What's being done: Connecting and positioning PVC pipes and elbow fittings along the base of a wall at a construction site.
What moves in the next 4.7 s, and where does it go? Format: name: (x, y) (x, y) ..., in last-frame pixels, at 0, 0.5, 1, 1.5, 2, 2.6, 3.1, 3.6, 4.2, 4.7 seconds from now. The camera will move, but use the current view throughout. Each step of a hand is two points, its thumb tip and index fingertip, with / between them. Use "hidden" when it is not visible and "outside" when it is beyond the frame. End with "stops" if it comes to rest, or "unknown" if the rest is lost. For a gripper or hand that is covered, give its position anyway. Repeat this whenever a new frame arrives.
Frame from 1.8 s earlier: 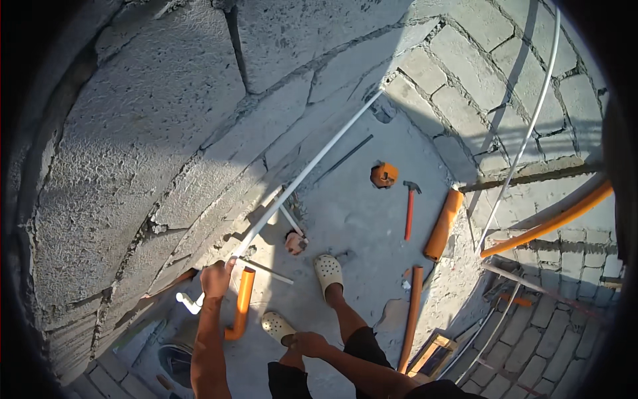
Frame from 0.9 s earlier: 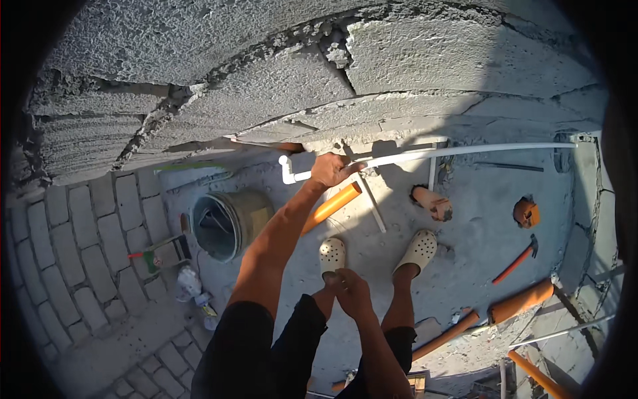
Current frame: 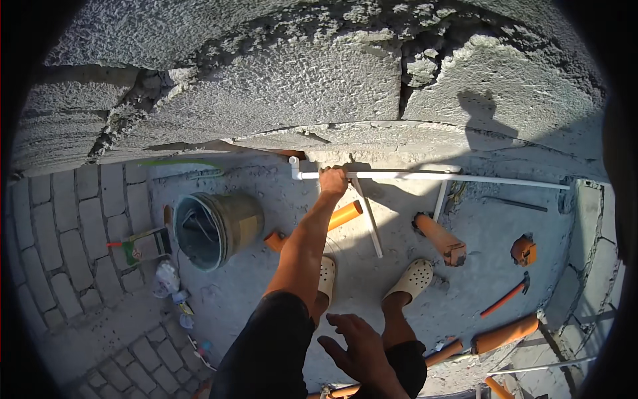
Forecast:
long white PVC pipe with elbow fittings: (434, 177) (439, 175) (413, 174) (443, 175) (436, 171) (415, 171) (425, 170) (439, 171) (450, 174) (449, 172)
yellow-handled pliers: (456, 196) (456, 196) (456, 196) (456, 196) (456, 196) (456, 196) (456, 196) (461, 188) (466, 191) (483, 242)
short white pipe with black band: (441, 199) (441, 199) (441, 199) (441, 199) (441, 199) (441, 199) (441, 199) (444, 198) (452, 245) (454, 275)
left hand: (346, 176)/(343, 175) (350, 166)/(349, 164) (336, 174)/(333, 170) (321, 152)/(320, 161) (323, 150)/(322, 156) (315, 158)/(314, 161) (306, 161)/(303, 166) (294, 161)/(293, 164) (291, 159)/(287, 166) (284, 157)/(282, 164)
right hand: (324, 339)/(333, 317) (389, 338)/(400, 314) (396, 335)/(412, 310) (513, 350)/(527, 336) (474, 221)/(476, 215) (490, 172)/(488, 176) (480, 166)/(478, 171) (441, 190)/(452, 189) (453, 193)/(468, 189) (471, 237)/(486, 236)

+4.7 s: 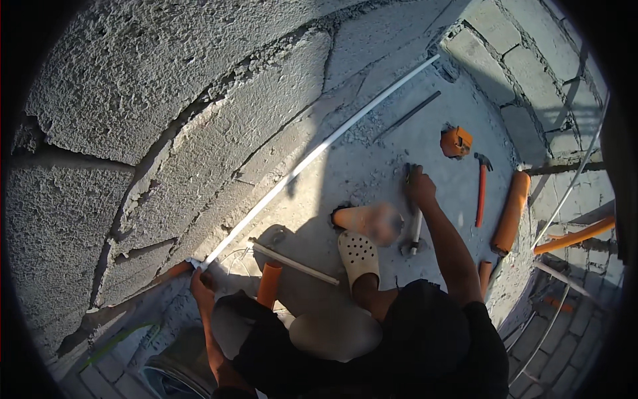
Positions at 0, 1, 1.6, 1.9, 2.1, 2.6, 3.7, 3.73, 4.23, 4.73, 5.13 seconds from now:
long white PVC pipe with elbow fittings: (314, 155) (271, 189) (261, 208) (278, 186) (285, 181) (275, 179) (368, 152) (369, 152) (372, 158) (364, 166) (375, 155)
short white pipe with black band: (416, 227) (427, 211) stops
left hand: (197, 269)/(201, 275) (213, 254)/(214, 262) (221, 244)/(224, 247) (229, 229)/(231, 232) (231, 227)/(231, 227) (260, 253)/(264, 261) (216, 237)/(216, 240) (219, 237)/(217, 240) (215, 242)/(210, 246) stops
right hand: (400, 182)/(411, 168) (351, 138)/(355, 119) (383, 132)/(381, 116) (469, 149)/(456, 106) (434, 294)/(409, 227) (355, 305)/(326, 261) outside/(384, 353) outside/(422, 378) unknown

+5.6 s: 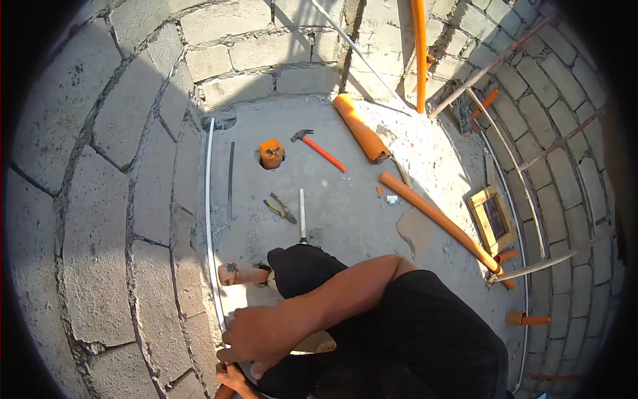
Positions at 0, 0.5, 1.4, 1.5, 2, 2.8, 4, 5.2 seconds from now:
long white PVC pipe with elbow fittings: (209, 239) (199, 241) (196, 242) (196, 241) (197, 244) stops
left hand: (224, 359)/(229, 363) (232, 352)/(235, 357) (238, 346)/(240, 350) (238, 346)/(241, 350) (237, 350)/(241, 354) (237, 353)/(241, 357) stops
right hand: (263, 372)/(233, 355) (297, 359)/(256, 340) (313, 355)/(269, 335) (313, 355)/(269, 334) (310, 357)/(266, 337) (308, 359)/(265, 341) (310, 359)/(266, 341) (314, 360)/(266, 342)

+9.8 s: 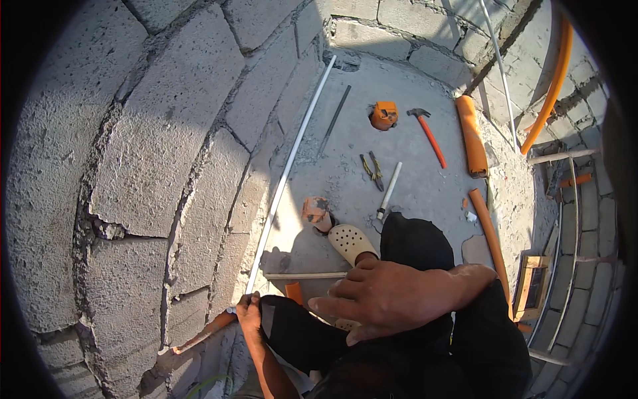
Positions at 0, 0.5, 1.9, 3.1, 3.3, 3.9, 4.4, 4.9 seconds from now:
small white PVC tee fitting: (472, 216) (472, 216) (472, 216) (472, 216) (472, 216) (472, 216) (472, 216) (458, 221)
left hand: (255, 296)/(257, 298) (255, 296)/(257, 299) (321, 172)/(302, 169) (279, 188)/(265, 188) (272, 185)/(260, 187) (272, 176)/(263, 183) (273, 175)/(265, 184) (261, 183)/(254, 193)
right hand: (356, 336)/(321, 300) (355, 336)/(320, 300) (373, 344)/(359, 302) (368, 342)/(357, 322) (365, 344)/(357, 325) (349, 337)/(343, 321) (359, 340)/(354, 320) (458, 222)/(460, 213)

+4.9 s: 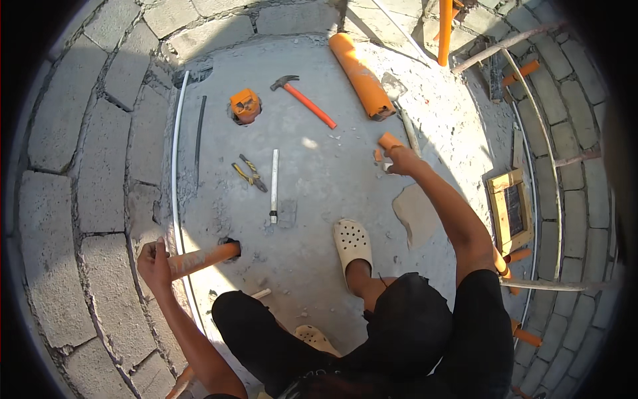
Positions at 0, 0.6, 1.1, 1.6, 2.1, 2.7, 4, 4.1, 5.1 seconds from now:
small white PVC tee fitting: (388, 167) (354, 176) (308, 181) stops
left hand: (156, 241)/(159, 251) (145, 251)/(148, 259) (152, 249)/(155, 256) (154, 248)/(157, 254) (155, 248)/(158, 255) (157, 249)/(159, 255) (152, 250)/(155, 257) stops
right hand: (388, 169)/(386, 158) (355, 185)/(356, 169) (314, 187)/(306, 174) (314, 183)/(310, 170) (314, 187)/(310, 167) (331, 242)/(326, 232) stops

